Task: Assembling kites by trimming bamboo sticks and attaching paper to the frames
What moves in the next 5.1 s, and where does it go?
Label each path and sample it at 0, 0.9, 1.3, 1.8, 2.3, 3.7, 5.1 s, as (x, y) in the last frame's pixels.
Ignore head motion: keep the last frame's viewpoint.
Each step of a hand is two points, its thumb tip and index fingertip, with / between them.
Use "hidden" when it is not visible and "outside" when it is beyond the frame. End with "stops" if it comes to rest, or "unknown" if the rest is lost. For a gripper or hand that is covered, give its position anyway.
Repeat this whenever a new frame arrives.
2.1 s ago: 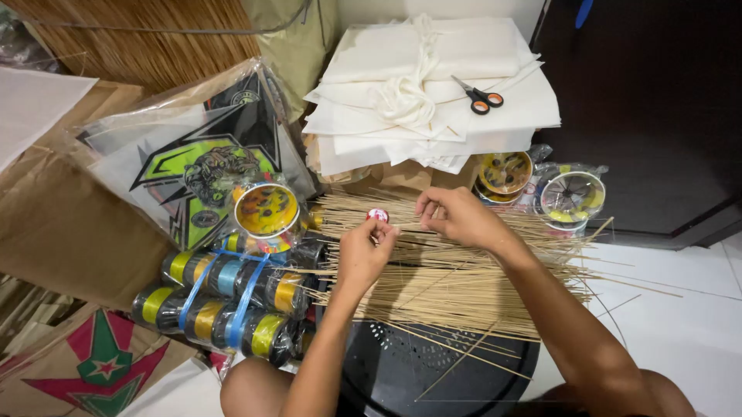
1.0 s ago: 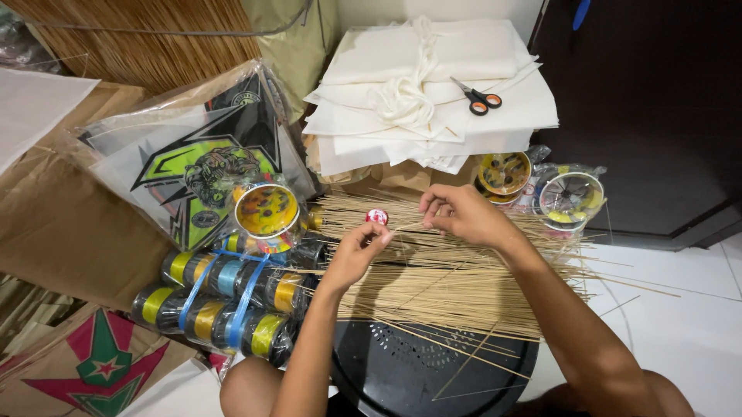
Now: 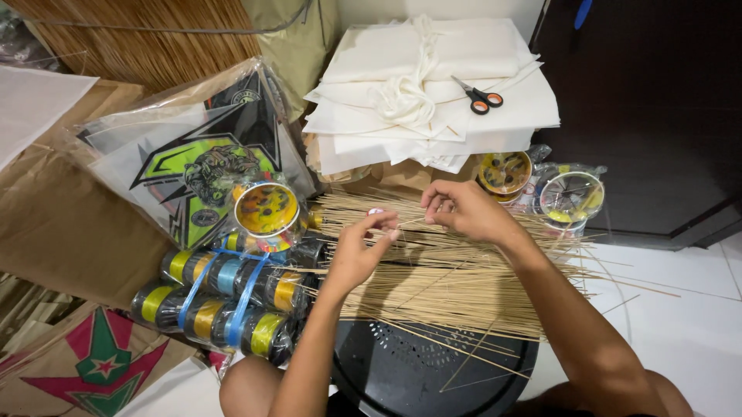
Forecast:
black and orange scissors: (478, 96) (478, 96) (478, 96) (478, 96) (478, 96) (407, 225) (386, 282)
bamboo kite frame with string: (518, 292) (499, 313) (501, 310) (498, 311) (491, 310) (490, 311) (479, 310)
left hand: (397, 238)/(399, 216) (401, 236)/(407, 236) (388, 243)/(396, 239) (408, 225)/(410, 222) (391, 218)/(397, 218) (377, 265)/(381, 264) (365, 281)/(369, 281)
right hand: (428, 222)/(424, 208) (417, 222)/(411, 218) (421, 220)/(416, 216) (418, 218)/(413, 215) (453, 152)/(450, 145) (417, 245)/(408, 222) (391, 291)/(397, 296)

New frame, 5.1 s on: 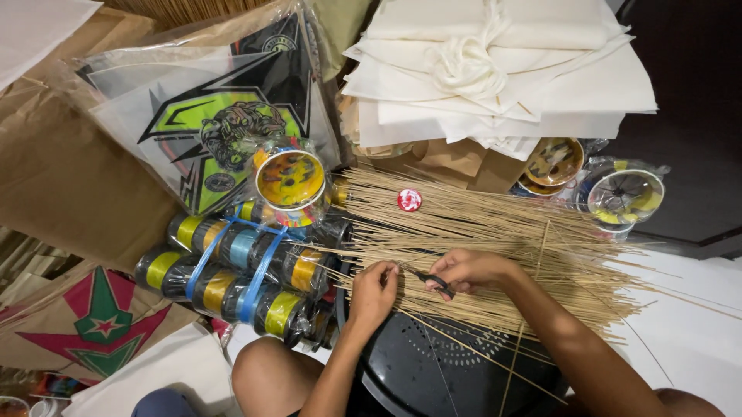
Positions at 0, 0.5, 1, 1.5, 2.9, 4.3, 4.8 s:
black and orange scissors: (430, 279) (425, 279) (426, 277) (423, 274) (571, 213) (651, 241) (619, 232)
bamboo kite frame with string: (524, 315) (520, 315) (519, 317) (515, 318) (512, 322) (522, 307) (506, 301)
left hand: (395, 270)/(399, 271) (393, 274)/(399, 272) (392, 275)/(398, 274) (397, 279)/(404, 278) (476, 265)/(474, 263) (502, 242)/(507, 240) (487, 233)/(494, 235)
right hand: (428, 286)/(432, 291) (424, 284)/(422, 286) (426, 284)/(423, 284) (421, 281)/(421, 279) (561, 225)/(558, 214) (625, 255)/(629, 227) (595, 244)/(598, 217)

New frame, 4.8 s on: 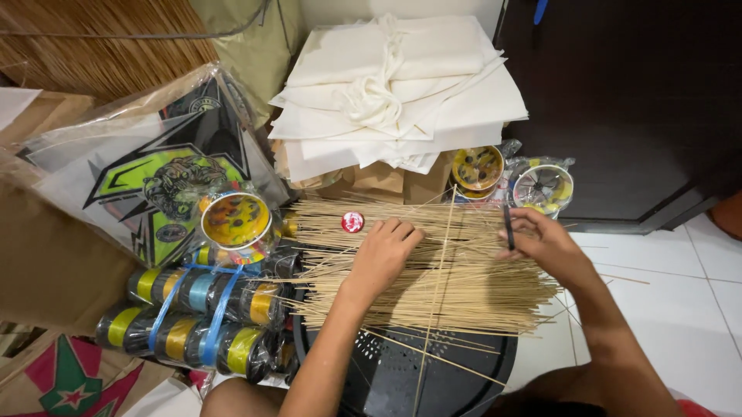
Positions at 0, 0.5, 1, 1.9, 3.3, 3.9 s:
black and orange scissors: (508, 222) (491, 218) (489, 222) (492, 205) (428, 220) (425, 221)
left hand: (410, 240)/(417, 241) (417, 236)/(421, 232) (412, 199)/(414, 197) (414, 204)/(414, 204) (402, 202)/(396, 204) (401, 203)/(396, 204)
right hand: (502, 235)/(503, 212) (488, 231)/(487, 214) (486, 238)/(483, 215) (485, 237)/(496, 200) (436, 238)/(433, 216) (433, 237)/(430, 216)

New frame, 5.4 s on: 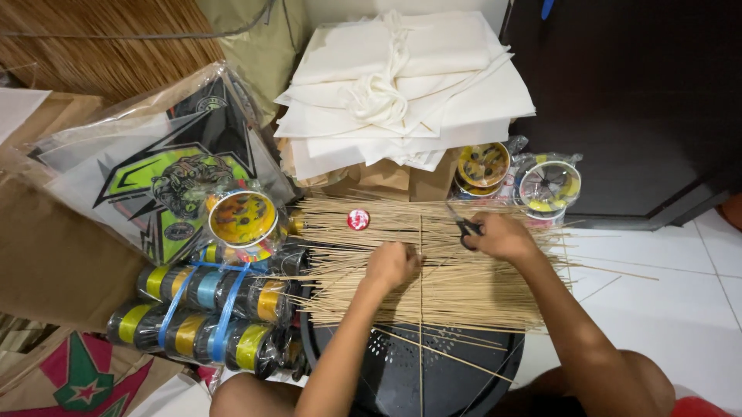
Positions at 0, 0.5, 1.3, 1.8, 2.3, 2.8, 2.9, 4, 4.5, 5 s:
black and orange scissors: (463, 226) (477, 229) (462, 225) (460, 227) (461, 227) (461, 227) (462, 228) (426, 256) (422, 252) (418, 255)
bamboo kite frame with string: (421, 313) (425, 315) (420, 298) (412, 300) (418, 299) (417, 301) (416, 301) (401, 298) (395, 297) (388, 296)
left hand: (420, 259)/(410, 262) (428, 270)/(423, 271) (420, 257)/(420, 257) (429, 251)/(418, 252) (416, 246)/(411, 249) (422, 260)/(415, 263) (421, 258)/(414, 262) (403, 240)/(397, 245) (399, 241)/(393, 243) (387, 238)/(388, 237)
right hand: (464, 245)/(470, 231) (477, 245)/(485, 232) (464, 243)/(468, 218) (460, 247)/(464, 222) (462, 248)/(465, 225) (460, 246)/(465, 225) (461, 247)/(465, 225) (441, 278)/(438, 250) (436, 273)/(433, 246) (430, 276)/(427, 251)

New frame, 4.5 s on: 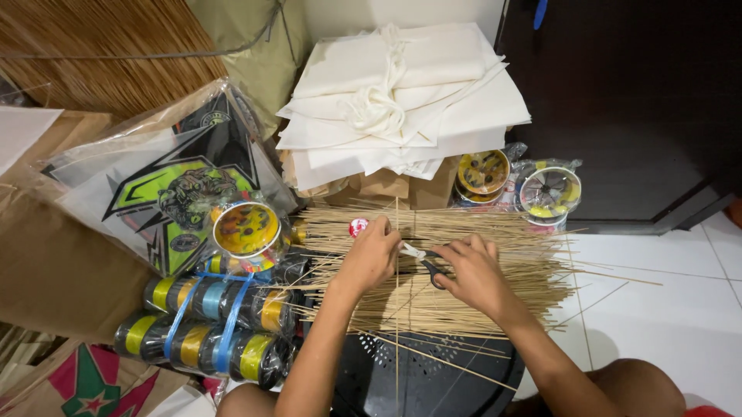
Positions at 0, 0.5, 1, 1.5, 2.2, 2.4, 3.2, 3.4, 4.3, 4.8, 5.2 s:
black and orange scissors: (423, 258) (419, 261) (412, 263) (407, 260) (406, 257) (416, 249) (417, 247) (410, 245) (411, 233) (409, 231) (418, 227)
bamboo kite frame with string: (397, 303) (390, 303) (384, 304) (382, 305) (381, 309) (382, 318) (382, 314) (382, 309) (387, 306) stops
left hand: (400, 247)/(394, 249) (388, 245)/(389, 244) (379, 245)/(379, 245) (380, 244)/(379, 243) (381, 242)/(380, 239) (386, 257)/(384, 258) (384, 271)/(384, 272) (387, 265)/(389, 266) (400, 261)/(402, 258) stops
right hand: (437, 278)/(433, 252) (431, 282)/(428, 257) (424, 282)/(421, 256) (417, 280)/(416, 255) (412, 274)/(412, 255) (425, 270)/(427, 250) (425, 262)/(419, 239) (422, 263)/(415, 241) (410, 251)/(410, 225) (416, 248)/(417, 224) (424, 244)/(424, 220)

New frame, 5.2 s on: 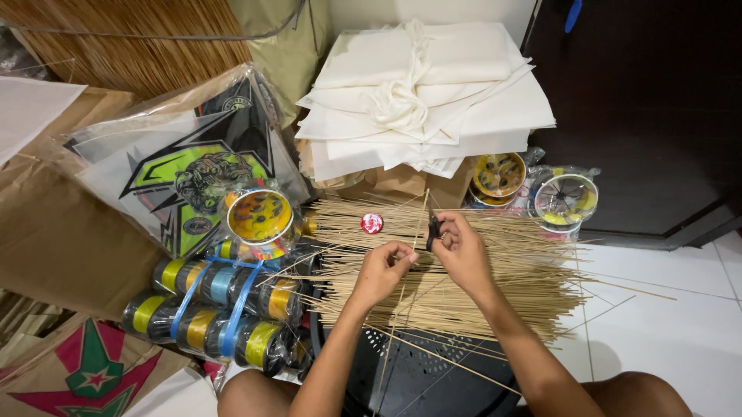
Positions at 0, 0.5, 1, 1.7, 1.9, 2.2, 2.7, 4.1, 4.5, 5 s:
black and orange scissors: (432, 226) (429, 227) (432, 228) (436, 229) (438, 233) (431, 234) (422, 235) (418, 240) (439, 262) (420, 268)
bamboo kite frame with string: (398, 302) (402, 302) (398, 303) (399, 303) (399, 304) (400, 301) (393, 302) (390, 306) (386, 306) (380, 306)
left hand: (414, 258)/(415, 256) (418, 260)/(418, 257) (414, 259)/(415, 256) (413, 260)/(414, 258) (413, 260)/(413, 256) (414, 260)/(413, 256) (405, 247)/(407, 242) (403, 248)/(400, 245) (393, 248)/(390, 248) (386, 243)/(386, 246)
right hand: (437, 243)/(439, 220) (433, 246)/(431, 218) (431, 245)/(433, 220) (440, 246)/(440, 219) (443, 253)/(440, 228) (442, 254)/(436, 231) (434, 254)/(429, 231) (429, 260)/(422, 235) (454, 279)/(446, 259) (432, 287)/(429, 267)

